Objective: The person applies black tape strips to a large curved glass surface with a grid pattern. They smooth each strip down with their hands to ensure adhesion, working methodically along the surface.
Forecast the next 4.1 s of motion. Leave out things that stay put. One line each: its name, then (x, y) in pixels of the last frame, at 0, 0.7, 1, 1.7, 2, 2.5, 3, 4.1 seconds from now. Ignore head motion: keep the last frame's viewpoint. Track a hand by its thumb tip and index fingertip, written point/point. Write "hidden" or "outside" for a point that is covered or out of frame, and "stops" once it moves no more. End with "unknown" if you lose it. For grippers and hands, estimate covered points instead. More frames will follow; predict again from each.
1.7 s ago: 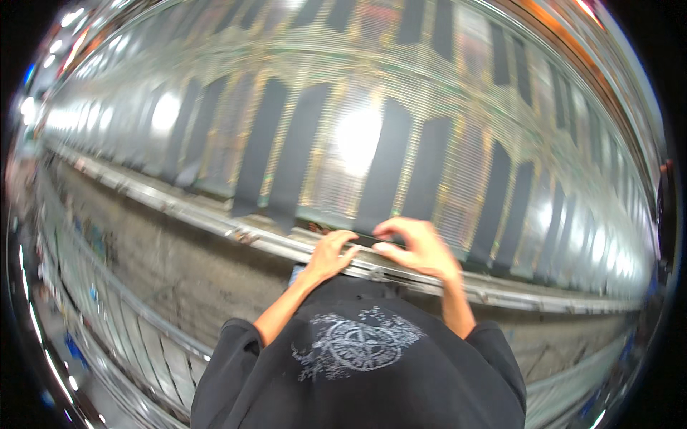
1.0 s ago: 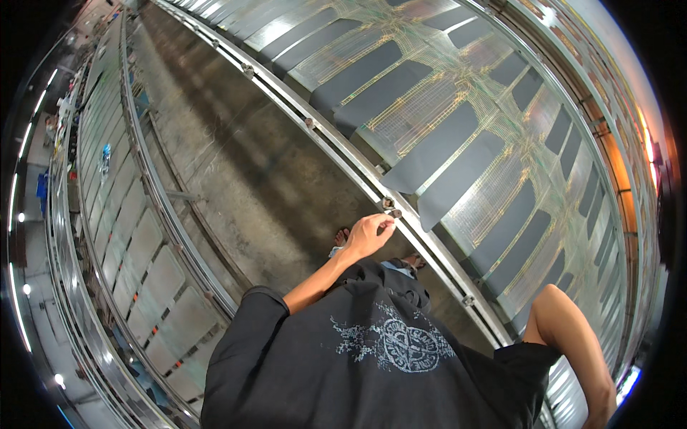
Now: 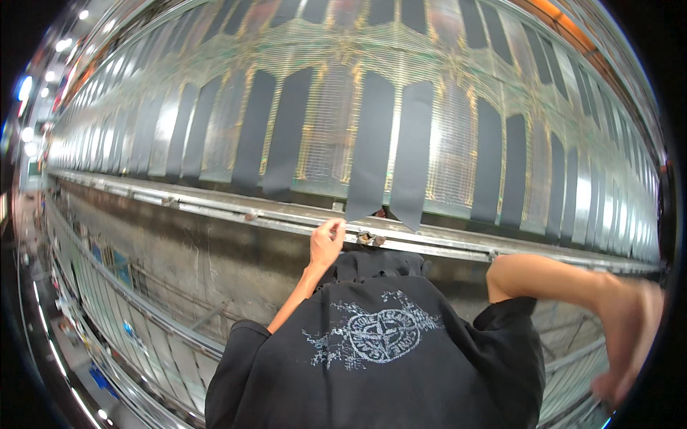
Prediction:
black tape strip: (412, 153) (412, 153) (412, 153) (414, 152) (414, 155) (416, 129) (414, 153) (413, 152)
left hand: (343, 226)/(343, 222) (340, 196)/(340, 194) (368, 175)/(368, 166) (393, 201)/(404, 180) stops
right hand: (607, 396)/(606, 387) (421, 214)/(426, 217) (419, 200)/(422, 201) (410, 100)/(404, 93) (412, 95)/(415, 93) (426, 105)/(429, 102) (409, 95)/(410, 93) (405, 97)/(411, 89)

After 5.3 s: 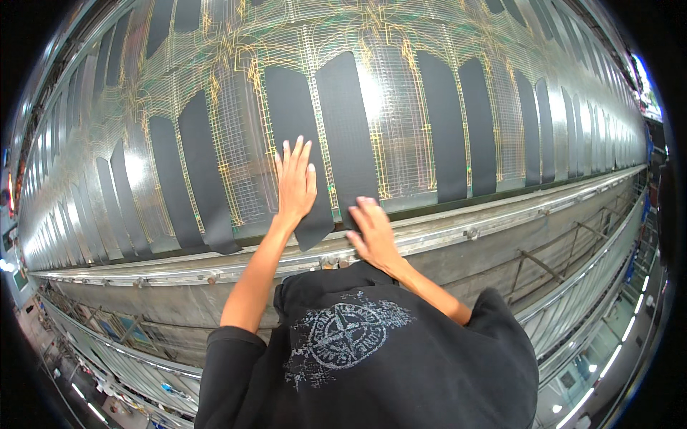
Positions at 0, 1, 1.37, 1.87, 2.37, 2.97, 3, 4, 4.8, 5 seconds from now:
left hand: (311, 167)/(311, 143) (306, 139)/(328, 115) (306, 140)/(327, 115) (317, 138)/(327, 116) (370, 223)/(372, 196) (266, 231)/(274, 233) (265, 231)/(273, 232) (262, 242)/(267, 247) (315, 220)/(312, 205) (309, 231)/(309, 217)
right hand: (350, 235)/(354, 207) (371, 227)/(369, 235) (365, 223)/(374, 234) (364, 221)/(376, 233) (363, 224)/(376, 231) (394, 208)/(391, 216) (394, 208)/(390, 215) (404, 222)/(400, 226) (366, 210)/(362, 199) (368, 221)/(363, 204)

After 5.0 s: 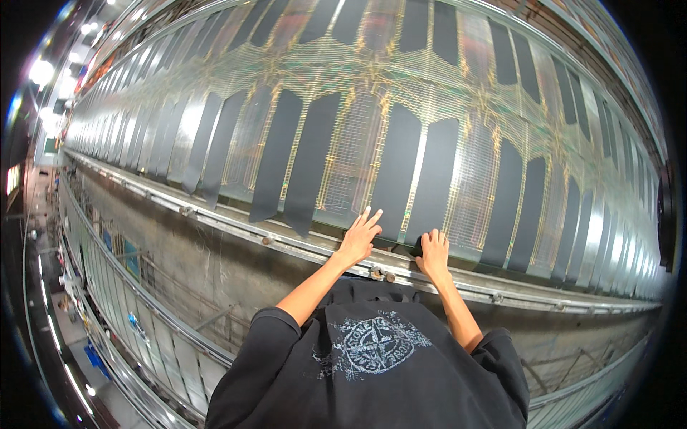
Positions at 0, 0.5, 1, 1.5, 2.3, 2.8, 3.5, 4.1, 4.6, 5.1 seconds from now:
black tape strip: (276, 156) (276, 156) (276, 156) (276, 156) (287, 152) (286, 151) (248, 135) (267, 135) (282, 145) (285, 148)
left hand: (371, 244)/(377, 232) (285, 250)/(286, 249) (254, 246)/(257, 244) (269, 223)/(271, 221) (276, 243)/(278, 213) (274, 245)/(278, 213) (271, 247)/(274, 217) stops
right hand: (419, 259)/(423, 242) (350, 254)/(355, 242) (288, 260)/(297, 254) (298, 216)/(306, 218) (312, 105)/(318, 102) (308, 102)/(313, 103) (248, 110)/(252, 106) (281, 100)/(285, 96) (304, 104)/(309, 101) (306, 108)/(312, 106)

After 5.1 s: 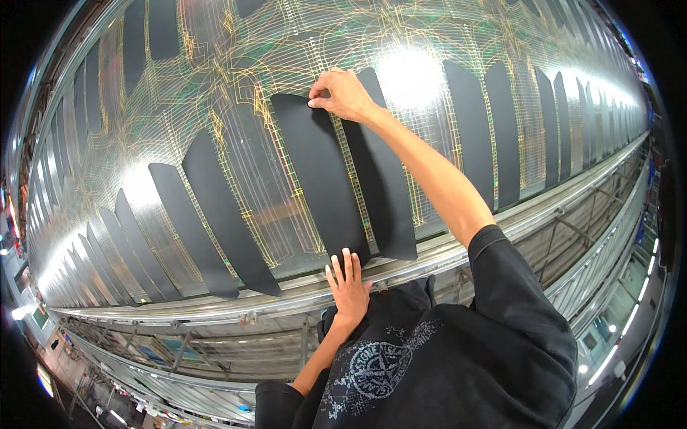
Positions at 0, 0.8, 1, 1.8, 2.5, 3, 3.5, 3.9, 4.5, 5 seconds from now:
black tape strip: (323, 177) (322, 177) (323, 177) (320, 176) (328, 194) stops
black tape strip: (384, 177) (384, 177) (384, 177) (384, 177) (384, 177) (384, 177) (384, 177) (384, 178) (401, 208) (380, 175)
right hand: (311, 105)/(315, 98) (311, 106)/(316, 100) (312, 106)/(316, 100) (312, 101)/(317, 80) (375, 93)/(366, 93) (431, 208)/(427, 208) (424, 224)/(420, 230) (401, 236)/(402, 241) (415, 255)/(415, 263) (401, 239)/(409, 248)

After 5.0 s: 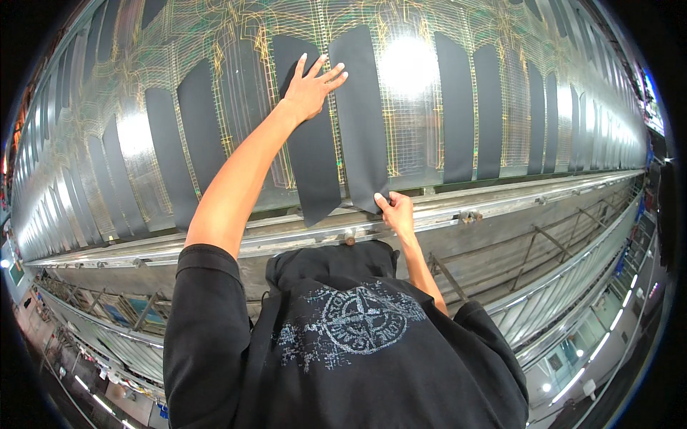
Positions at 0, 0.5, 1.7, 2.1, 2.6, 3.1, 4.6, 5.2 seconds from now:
black tape strip: (171, 156) (171, 156) (171, 156) (171, 156) (171, 156) (171, 156) (171, 156) (190, 152)
left hand: (311, 100)/(346, 75) (311, 102)/(346, 76) (377, 180)/(377, 147) (369, 193)/(377, 173) (315, 196)/(312, 169) (314, 199)/(313, 165) (194, 218)/(193, 211) (218, 239)/(199, 211)
right hand: (376, 196)/(382, 208) (375, 196)/(382, 209) (376, 193)/(384, 200) (390, 191)/(386, 198) (391, 195)/(385, 201) (373, 190)/(374, 175) (222, 200)/(230, 192) (174, 83)/(182, 74)

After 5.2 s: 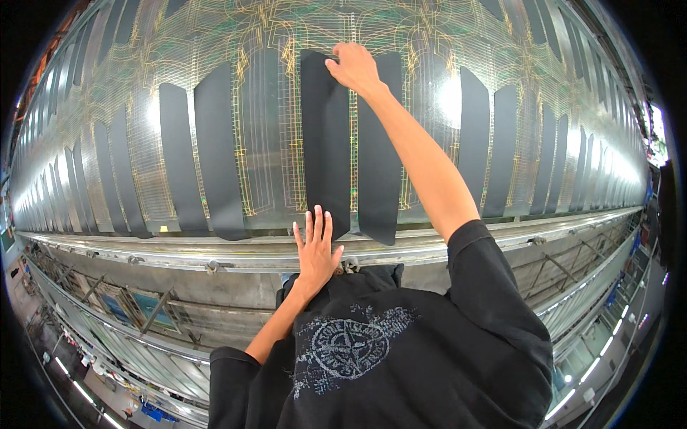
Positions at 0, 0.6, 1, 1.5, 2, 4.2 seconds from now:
right hand: (328, 59)/(337, 53) (323, 65)/(327, 61) (330, 99)/(339, 91) (328, 67)/(333, 64) (327, 67)/(333, 64) (302, 156)/(308, 118)

